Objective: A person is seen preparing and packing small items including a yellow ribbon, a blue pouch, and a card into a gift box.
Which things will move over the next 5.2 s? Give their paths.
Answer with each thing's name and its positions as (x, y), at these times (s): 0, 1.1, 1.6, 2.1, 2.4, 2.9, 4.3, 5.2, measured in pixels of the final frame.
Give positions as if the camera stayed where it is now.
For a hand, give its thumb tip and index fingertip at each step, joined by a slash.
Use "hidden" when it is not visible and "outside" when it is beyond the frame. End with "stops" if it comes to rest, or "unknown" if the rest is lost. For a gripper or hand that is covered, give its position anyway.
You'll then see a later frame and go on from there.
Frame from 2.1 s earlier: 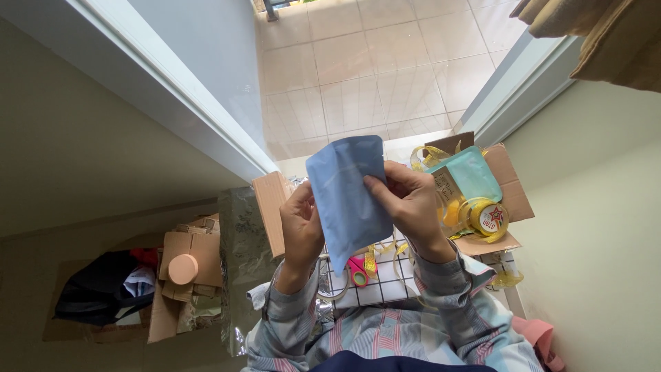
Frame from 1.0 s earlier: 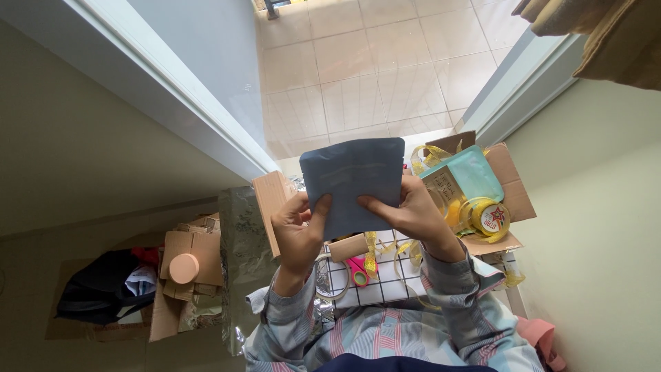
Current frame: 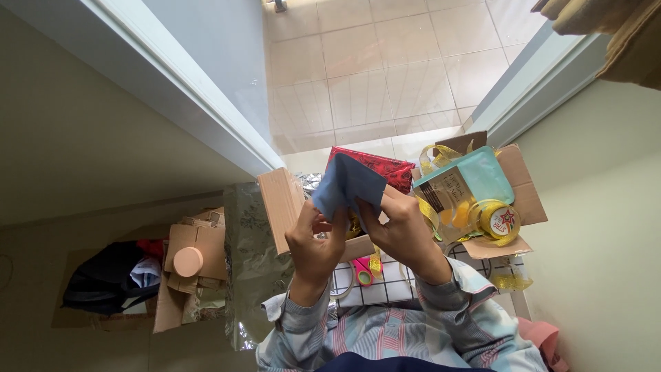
blue foil pouch: (347, 186) (335, 188) (339, 191) (339, 201) (340, 202) (336, 202) (340, 206) (343, 207)
left hand: (340, 204)/(333, 207) (339, 211)/(321, 203) (339, 208)/(321, 221) (339, 214)/(326, 217) (336, 212)/(326, 216) (335, 209)/(323, 217) (333, 212)/(328, 210) (332, 208)/(332, 210)
right hand: (359, 199)/(352, 201) (362, 213)/(363, 212) (362, 208)/(367, 214) (363, 211)/(364, 216) (365, 208)/(359, 208) (360, 205)/(351, 196) (358, 206)/(349, 203) (355, 199)/(346, 199)

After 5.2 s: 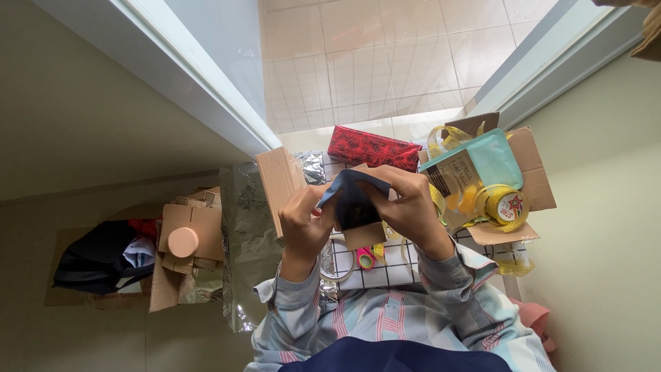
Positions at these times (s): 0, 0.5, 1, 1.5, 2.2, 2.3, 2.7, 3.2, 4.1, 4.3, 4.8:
left hand: (337, 190)/(336, 192) (338, 189)/(339, 187) (339, 189)/(339, 189) (347, 188)/(337, 177) (340, 189)/(344, 188) (340, 189)/(344, 190) (335, 189)/(340, 188) (341, 192)/(339, 186) (343, 194)/(343, 189) (345, 196)/(345, 191) (341, 193)/(347, 185)
right hand: (362, 181)/(352, 181) (363, 181)/(346, 178) (362, 180)/(346, 177) (361, 182)/(349, 182) (366, 183)/(350, 179) (367, 184)/(349, 180) (366, 203)/(357, 182) (372, 195)/(359, 194) (374, 187)/(355, 182) (372, 188)/(359, 184) (371, 185)/(362, 183)

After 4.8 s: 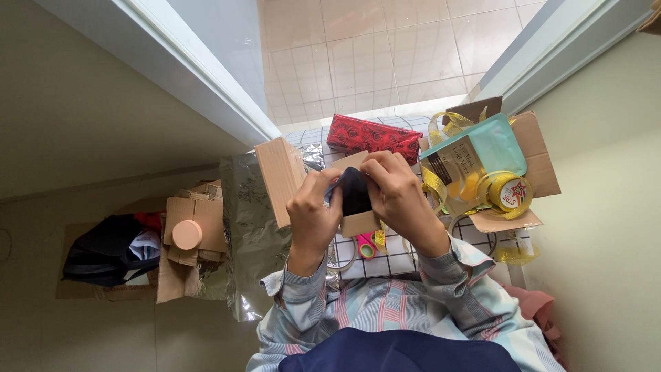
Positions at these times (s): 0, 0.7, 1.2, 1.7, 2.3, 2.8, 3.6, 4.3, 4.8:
blue foil pouch: (352, 190) (351, 192) (354, 198) (354, 195) (355, 197) (355, 200) (353, 200) (353, 198) (367, 199)
left hand: (339, 184)/(345, 175) (346, 188)/(346, 180) (343, 187)/(348, 184) (336, 190)/(344, 184) (339, 194)/(344, 191) (340, 193)/(344, 191) (342, 188)/(339, 186) (344, 187)/(341, 185) (380, 201)/(378, 195)
right hand: (368, 174)/(359, 173) (365, 182)/(358, 173) (371, 181)/(368, 184) (373, 180)/(357, 176) (369, 183)/(359, 183) (366, 186)/(361, 184) (368, 186)/(363, 187) (368, 187)/(361, 187) (389, 200)/(387, 195)

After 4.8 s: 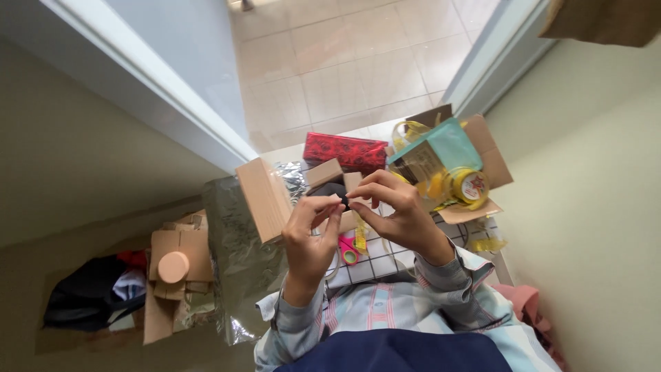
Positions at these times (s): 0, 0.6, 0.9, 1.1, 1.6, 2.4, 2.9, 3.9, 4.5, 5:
gold-brown eye mask sachet: (421, 167) (421, 167) (421, 167) (421, 167) (421, 167) (422, 176) (433, 206) (420, 225) (416, 224) (399, 225)
left hand: (343, 205)/(341, 200) (436, 231)/(440, 218) (442, 223)/(447, 206) (428, 211)/(437, 200) (419, 206)/(417, 189) (419, 198)/(408, 173) (419, 212)/(410, 182) (410, 234)/(412, 228) (398, 232)/(392, 207) (378, 249)/(397, 231)
right hand: (351, 204)/(348, 198) (436, 236)/(438, 222) (446, 227)/(449, 213) (447, 212)/(447, 200) (419, 188)/(437, 168) (419, 186)/(438, 155) (455, 213)/(469, 178) (454, 233)/(444, 229) (449, 234)/(437, 222) (441, 239)/(439, 233)

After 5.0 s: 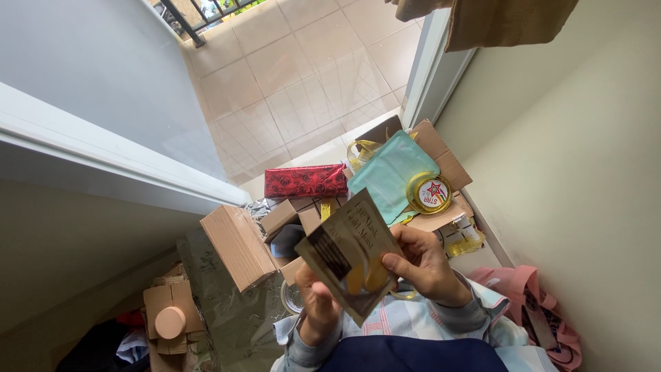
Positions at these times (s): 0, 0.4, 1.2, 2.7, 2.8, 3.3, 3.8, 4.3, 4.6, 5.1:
gold-brown eye mask sachet: (351, 254) (357, 272) (362, 246) (362, 249) (366, 250) (362, 257) (363, 264) (363, 264) (357, 258) (355, 259)
left hand: (321, 292)/(344, 264) (360, 343)/(359, 229) (348, 256)/(346, 237) (351, 277)/(355, 263) (354, 277)/(358, 264) (349, 273)/(349, 247) (349, 277)/(352, 255) (348, 275)/(351, 253) (345, 272)/(345, 246) (345, 270)/(346, 250)
right hand: (385, 263)/(383, 257) (363, 279)/(359, 247) (379, 264)/(377, 261) (380, 256)/(381, 261) (383, 255)/(389, 265) (381, 261)/(382, 268) (378, 262)/(384, 268) (379, 261)/(379, 265) (376, 267)/(375, 266) (373, 265)/(387, 274)

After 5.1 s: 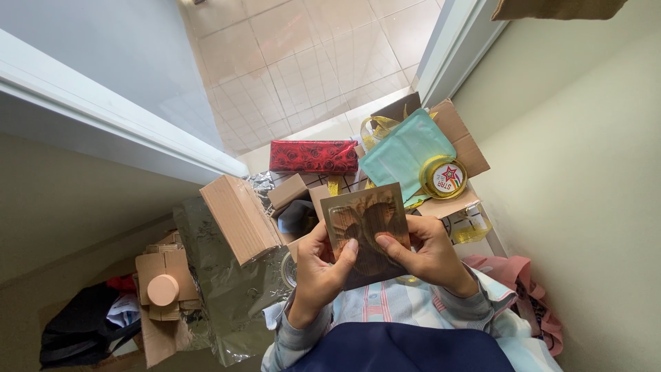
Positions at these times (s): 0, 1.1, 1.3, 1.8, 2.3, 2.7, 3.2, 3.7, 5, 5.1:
gold-brown eye mask sachet: (366, 236) (372, 233) (375, 225) (359, 225) (355, 225) (363, 223) (361, 221) (358, 242) (375, 259) (374, 258)
left hand: (354, 246)/(357, 226) (352, 240)/(319, 219) (362, 238)/(352, 217) (357, 248)/(359, 254) (348, 243)/(355, 246) (352, 245)/(356, 240) (350, 240)/(351, 232) (347, 242)/(346, 240) (357, 247)/(351, 261) (356, 247)/(350, 262)
right hand: (383, 243)/(397, 253) (396, 246)/(395, 248) (388, 264)/(399, 261) (377, 255)/(371, 236) (382, 245)/(394, 198) (388, 241)/(387, 226) (390, 242)/(387, 225) (389, 254)/(388, 243) (390, 243)/(383, 239) (389, 244)/(383, 240)

